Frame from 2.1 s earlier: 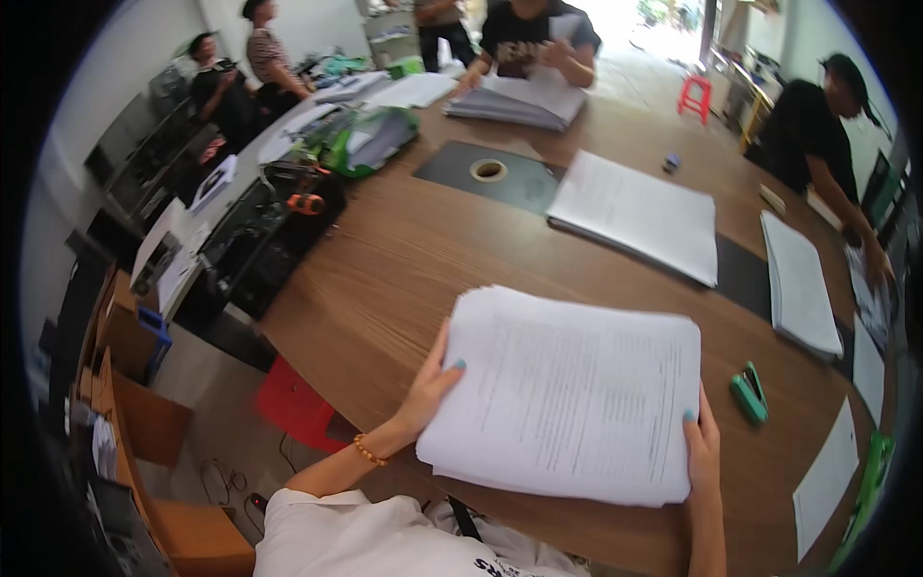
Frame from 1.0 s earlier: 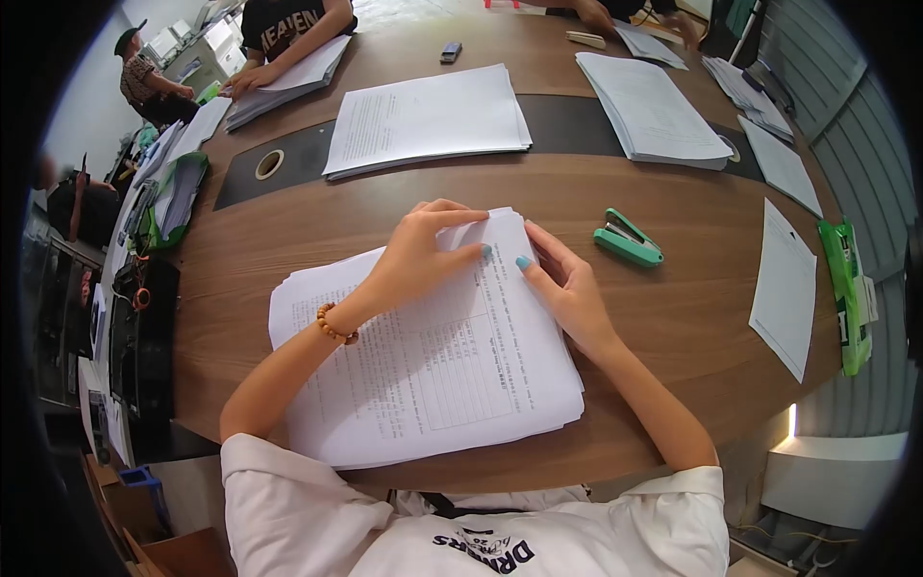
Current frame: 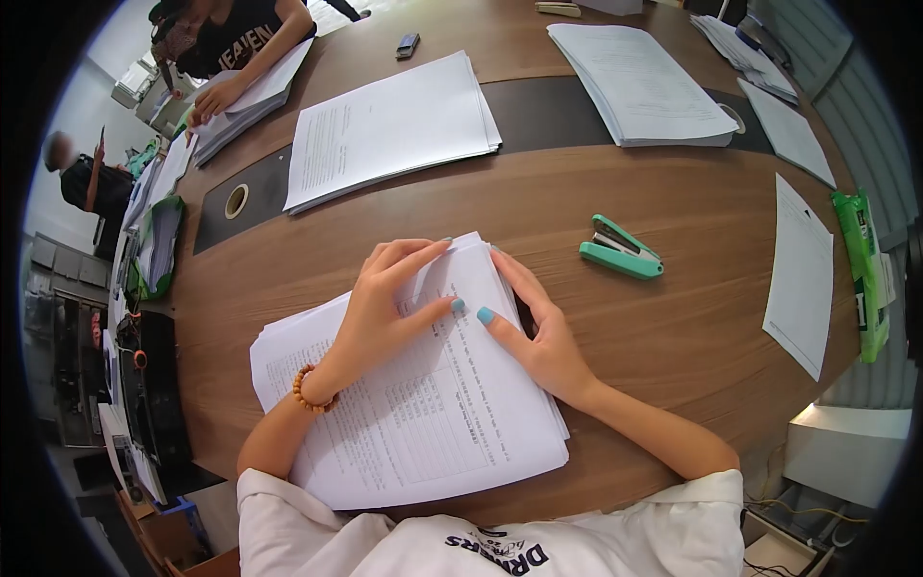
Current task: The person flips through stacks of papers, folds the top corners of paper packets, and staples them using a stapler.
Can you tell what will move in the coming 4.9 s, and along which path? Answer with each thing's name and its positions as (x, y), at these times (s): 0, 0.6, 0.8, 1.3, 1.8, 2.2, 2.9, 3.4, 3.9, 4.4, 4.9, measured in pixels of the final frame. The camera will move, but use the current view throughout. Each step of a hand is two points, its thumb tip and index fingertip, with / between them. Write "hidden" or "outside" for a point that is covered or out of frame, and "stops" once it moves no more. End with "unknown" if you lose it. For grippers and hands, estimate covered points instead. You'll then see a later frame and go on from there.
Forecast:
thick sheaf of printed white paper with a table on the top page: (411, 382) (414, 384) (413, 387) (411, 373) (305, 266) (343, 271) (362, 252) (338, 245) (371, 289) (341, 333) (323, 350)
left hand: (447, 307)/(451, 250) (453, 318)/(427, 261) (458, 319)/(426, 263) (371, 338)/(310, 259) (203, 402)/(202, 367) (218, 389)/(210, 367) (244, 375)/(206, 356) (244, 394)/(211, 380) (265, 421)/(244, 409) (225, 409)/(213, 345) (221, 480)/(178, 467)
right hand: (486, 320)/(492, 255) (478, 320)/(495, 272) (479, 316)/(487, 262) (456, 364)/(457, 335) (406, 408)/(426, 375) (463, 339)/(471, 294) (449, 349)/(445, 306) (423, 396)/(434, 357) (471, 350)/(485, 291) (557, 320)/(610, 190) (510, 316)/(544, 240)

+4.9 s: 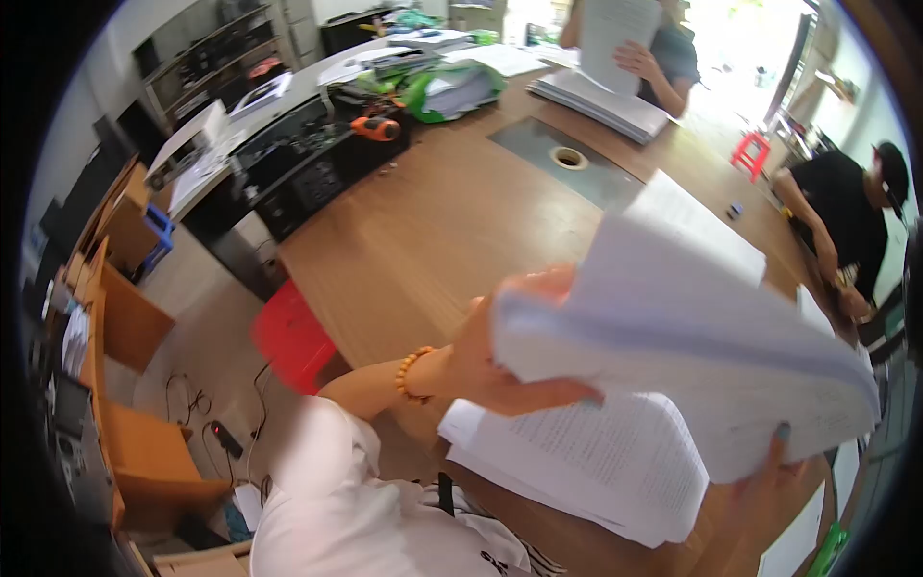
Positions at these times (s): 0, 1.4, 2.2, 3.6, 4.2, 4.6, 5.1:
thick sheaf of printed white paper with a table on the top page: (692, 364) (699, 325) (734, 343) (676, 355) (670, 346) (655, 373) (640, 373)
left hand: (580, 371)/(606, 315) (491, 282)/(475, 234) (483, 317)/(476, 264) (537, 364)/(551, 342) (507, 329)/(514, 325) (519, 353)/(527, 345) (516, 334)/(520, 321)
right hand: (770, 431)/(792, 411) (734, 433)/(756, 412) (760, 434)/(764, 425) (698, 452)/(720, 425) (709, 459)/(722, 437) (696, 451)/(709, 430) (678, 463)/(692, 439)

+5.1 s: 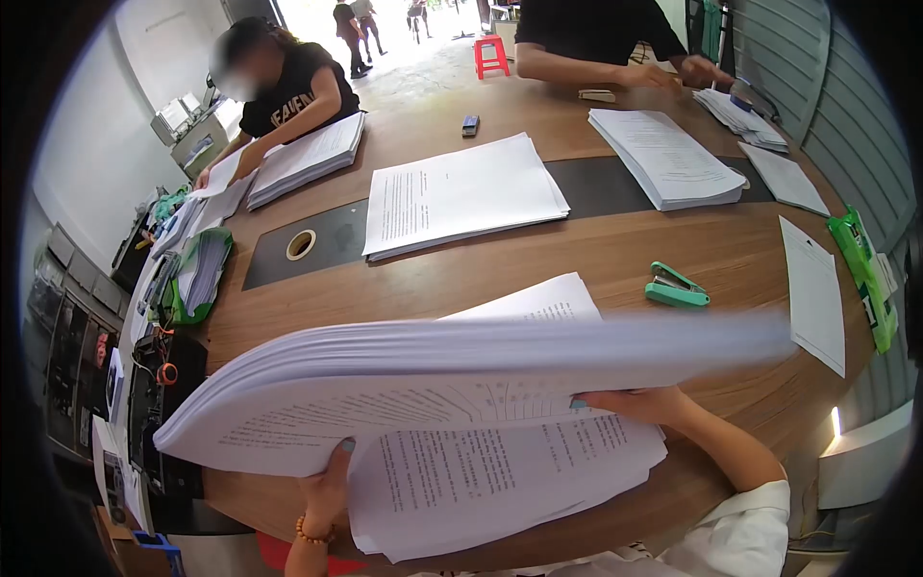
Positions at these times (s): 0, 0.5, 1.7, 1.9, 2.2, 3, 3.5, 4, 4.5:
thick sheaf of printed white paper with a table on the top page: (454, 382) (477, 369) (431, 372) (435, 371) (434, 368) (440, 371) (439, 367) (453, 374) (464, 368)
left hand: (343, 443)/(338, 430) (321, 450)/(310, 432) (371, 457)/(363, 436) (373, 457)/(365, 436) (364, 464)/(358, 448) (374, 457)/(368, 432) (367, 453)/(360, 430) stops
right hand: (577, 412)/(568, 382) (587, 401)/(581, 366) (610, 388)/(610, 353) (607, 374)/(605, 344) (617, 385)/(617, 355) (605, 376)/(599, 353) (585, 393)/(583, 361) (600, 384)/(596, 357) (590, 391)/(584, 354)

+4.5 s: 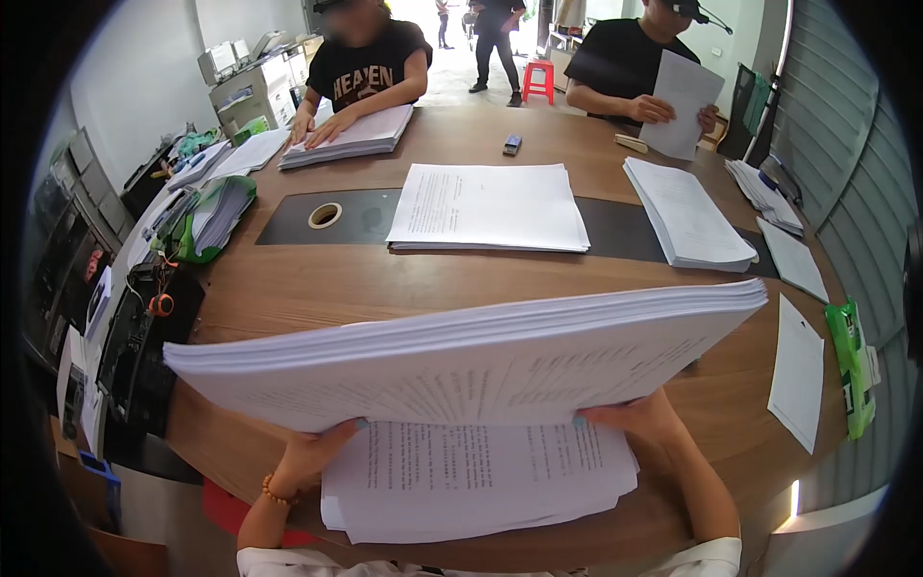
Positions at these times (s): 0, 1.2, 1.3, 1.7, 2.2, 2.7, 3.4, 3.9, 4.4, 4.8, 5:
thick sheaf of printed white paper with a table on the top page: (469, 368) (465, 324) (473, 324) (467, 339) (468, 354) (465, 366) (489, 343) (493, 361) (442, 380) (435, 390) (440, 400)
left hand: (355, 425)/(357, 409) (333, 411)/(335, 400) (337, 414)/(340, 404) (342, 411)/(346, 402) (334, 414)/(336, 405) (347, 425)/(347, 413) (339, 413)/(341, 406) (328, 413)/(303, 376) (307, 406)/(255, 350) (293, 409)/(251, 364) (291, 413)/(237, 357)
right hand: (581, 413)/(582, 379) (590, 397)/(587, 379) (592, 387)/(589, 368) (589, 406)/(595, 380) (593, 417)/(600, 384) (586, 420)/(595, 386) (597, 399)/(600, 368) (603, 412)/(613, 381) (652, 386)/(693, 312) (674, 374)/(702, 346) (660, 395)/(688, 361)

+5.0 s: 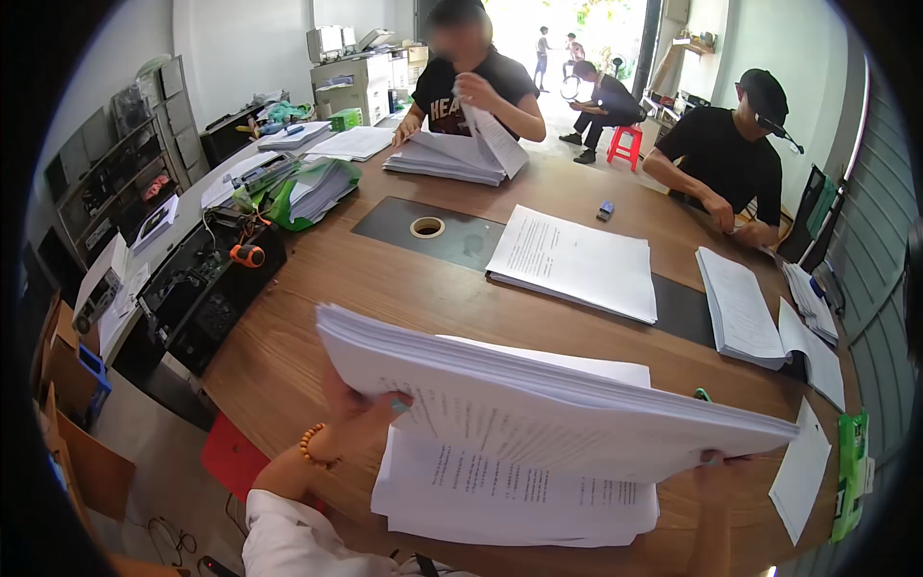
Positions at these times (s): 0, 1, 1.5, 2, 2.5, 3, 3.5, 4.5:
thick sheaf of printed white paper with a table on the top page: (541, 415) (548, 405) (552, 428) (553, 421) (551, 418) (554, 403) (560, 411) (558, 425)
left hand: (399, 398)/(365, 334) (407, 393)/(395, 369) (410, 408)/(396, 347) (427, 430)/(431, 402) (424, 422)/(422, 390) (417, 409)/(419, 381) (412, 443)/(401, 397) (406, 431)/(400, 390)
right hand: (695, 451)/(722, 427) (694, 448)/(723, 409) (685, 435)/(710, 395) (683, 453)/(706, 415) (693, 447)/(705, 417) (682, 445)/(697, 420) (675, 456)/(707, 412) (661, 470)/(680, 419)

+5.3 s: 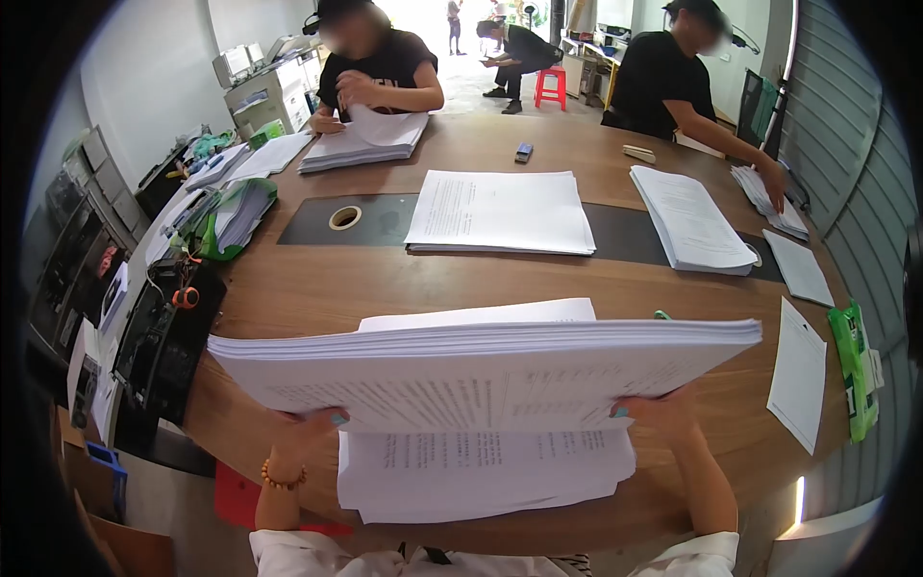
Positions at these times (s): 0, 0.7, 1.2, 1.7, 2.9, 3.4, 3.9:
thick sheaf of printed white paper with a table on the top page: (483, 382) (480, 352) (485, 409) (486, 412) (507, 380) (515, 382) (499, 376)
left hand: (336, 411)/(323, 384) (330, 373)/(313, 339) (363, 414)/(361, 402) (363, 466)/(336, 414) (548, 329)/(555, 288) (546, 325)/(552, 287) (416, 245)/(420, 226)
right hand: (607, 408)/(619, 357) (615, 345)/(611, 309) (570, 386)/(568, 374) (605, 437)/(618, 391) (589, 345)/(596, 309) (590, 334)/(588, 302) (606, 325)/(600, 300)

